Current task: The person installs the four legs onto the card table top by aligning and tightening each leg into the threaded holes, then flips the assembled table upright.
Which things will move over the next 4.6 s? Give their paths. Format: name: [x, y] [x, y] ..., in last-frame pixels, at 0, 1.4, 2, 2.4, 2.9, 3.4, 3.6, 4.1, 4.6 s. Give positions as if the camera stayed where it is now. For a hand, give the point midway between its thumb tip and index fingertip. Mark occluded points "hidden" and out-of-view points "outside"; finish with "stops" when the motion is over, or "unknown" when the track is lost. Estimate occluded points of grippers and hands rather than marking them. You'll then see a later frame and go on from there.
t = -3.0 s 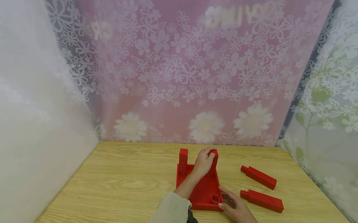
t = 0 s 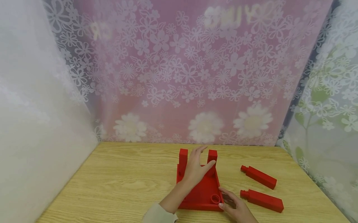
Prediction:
red table leg: [262, 200] [262, 200] [262, 200] [262, 199] [263, 200] [256, 194] [250, 192] [233, 189] [219, 187]
left hand: [215, 153] [183, 186] [183, 189] unknown
right hand: [222, 194] [226, 193] [257, 187] [265, 195] [266, 197] [261, 191] [254, 189] [237, 185] [223, 185]

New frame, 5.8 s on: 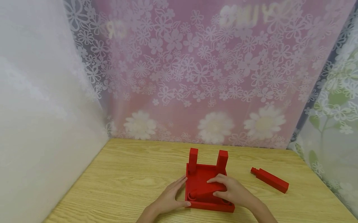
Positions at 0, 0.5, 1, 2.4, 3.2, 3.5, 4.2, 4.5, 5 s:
red table leg: [207, 190] [205, 189] [201, 186] [192, 187] stops
right hand: [213, 188] [211, 185] [205, 176] [195, 175] stops

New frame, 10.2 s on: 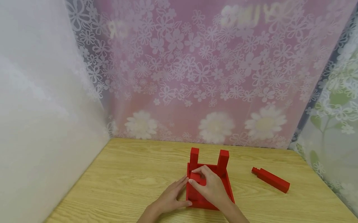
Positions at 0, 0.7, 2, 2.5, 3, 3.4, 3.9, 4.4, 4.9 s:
red table leg: [271, 179] [271, 179] [271, 179] [271, 179] [272, 178] [272, 178] [270, 175] [270, 167] [266, 165]
right hand: [194, 176] [225, 161] [286, 170] [285, 176] [279, 180] [278, 180] [277, 176] [277, 168] [274, 166]

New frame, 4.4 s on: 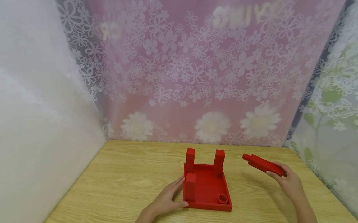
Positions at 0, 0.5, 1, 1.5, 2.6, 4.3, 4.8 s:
red table leg: [263, 165] [259, 164] [248, 172] [240, 180] [238, 191] [225, 189] [226, 188]
right hand: [272, 166] [269, 164] [257, 171] [248, 177] [244, 187] [228, 174] [228, 175]

